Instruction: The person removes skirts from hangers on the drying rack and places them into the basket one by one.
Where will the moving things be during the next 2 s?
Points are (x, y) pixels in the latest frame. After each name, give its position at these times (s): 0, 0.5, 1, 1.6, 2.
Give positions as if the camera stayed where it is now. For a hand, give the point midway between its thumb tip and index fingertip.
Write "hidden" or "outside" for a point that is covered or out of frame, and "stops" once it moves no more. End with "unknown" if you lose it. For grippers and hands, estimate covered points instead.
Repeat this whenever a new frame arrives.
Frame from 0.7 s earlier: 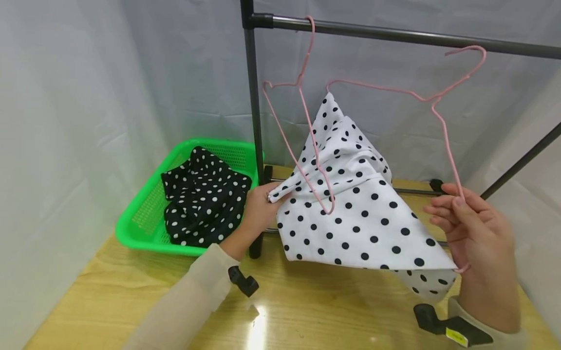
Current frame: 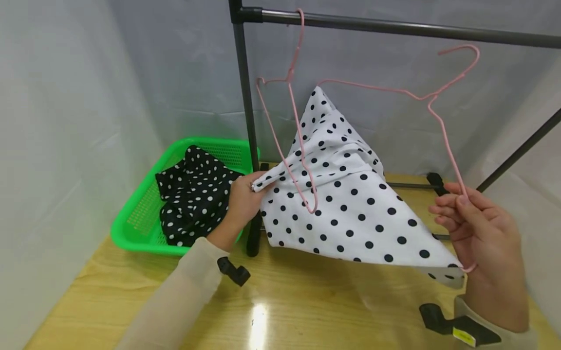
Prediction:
pink wire hanger: (429, 109) (423, 110) (416, 112) (419, 109) hidden
left hand: (268, 179) (268, 184) (274, 202) (271, 201) unknown
right hand: (439, 189) (431, 186) (423, 182) (422, 177) unknown

